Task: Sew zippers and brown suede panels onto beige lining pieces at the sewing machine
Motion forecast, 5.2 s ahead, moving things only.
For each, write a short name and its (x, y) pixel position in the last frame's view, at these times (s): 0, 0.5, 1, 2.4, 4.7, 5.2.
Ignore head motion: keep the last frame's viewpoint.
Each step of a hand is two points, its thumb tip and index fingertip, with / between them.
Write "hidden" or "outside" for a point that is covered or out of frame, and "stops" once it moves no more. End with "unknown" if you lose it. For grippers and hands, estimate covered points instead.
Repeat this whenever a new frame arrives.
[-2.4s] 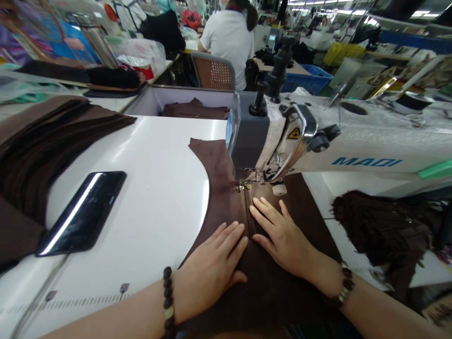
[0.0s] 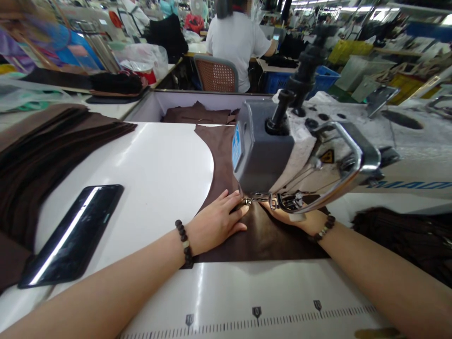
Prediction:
brown suede panel with zipper: (247, 209) (254, 208) (285, 243) (285, 244) hidden hidden
left hand: (246, 226)/(248, 210) (242, 224)/(246, 210) (255, 236)/(247, 217) (257, 240)/(248, 203) unknown
right hand: (262, 199)/(252, 198) (264, 199)/(258, 201) (268, 244)/(269, 233) (253, 219)/(253, 201) outside unknown

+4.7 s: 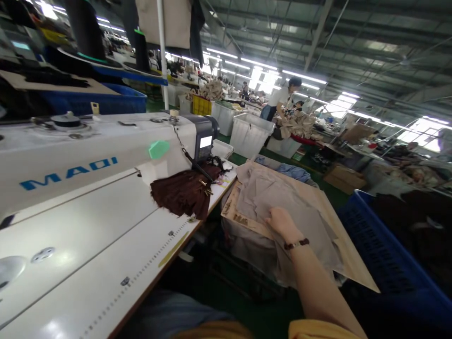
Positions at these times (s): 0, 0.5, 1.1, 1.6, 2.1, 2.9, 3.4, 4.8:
beige lining piece: (275, 202) (234, 221) (99, 282) (82, 286) (93, 279) (84, 299) (44, 311) hidden

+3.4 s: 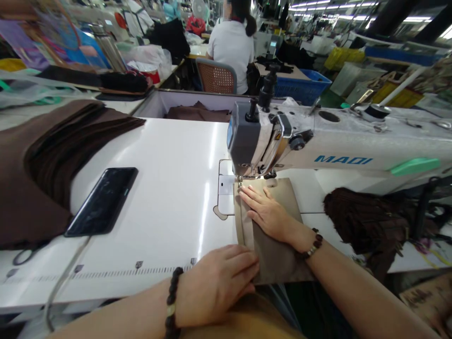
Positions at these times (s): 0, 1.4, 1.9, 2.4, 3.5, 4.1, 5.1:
beige lining piece: (272, 229) hidden hidden (267, 227) (273, 230) (273, 226) (278, 237)
dark brown zipper: hidden hidden hidden (402, 235) (245, 231) (245, 230) (249, 246)
right hand: (249, 210)/(239, 194) (439, 258)/(418, 244) (409, 236)/(391, 220) (432, 228)/(415, 218) (252, 225)/(247, 226) (251, 212)/(243, 195) (250, 226)/(241, 207)

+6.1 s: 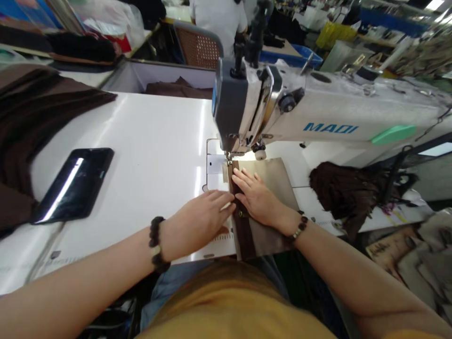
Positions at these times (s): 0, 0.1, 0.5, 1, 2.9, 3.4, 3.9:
beige lining piece: (263, 203) (264, 207) (268, 208) (265, 207) hidden hidden (263, 183)
dark brown zipper: (240, 209) (240, 211) (240, 213) (239, 213) hidden hidden (235, 193)
left hand: (231, 226)/(236, 211) (238, 249)/(243, 236) (247, 264)/(251, 260) (246, 267)/(250, 260) outside outside (51, 125)/(73, 140)

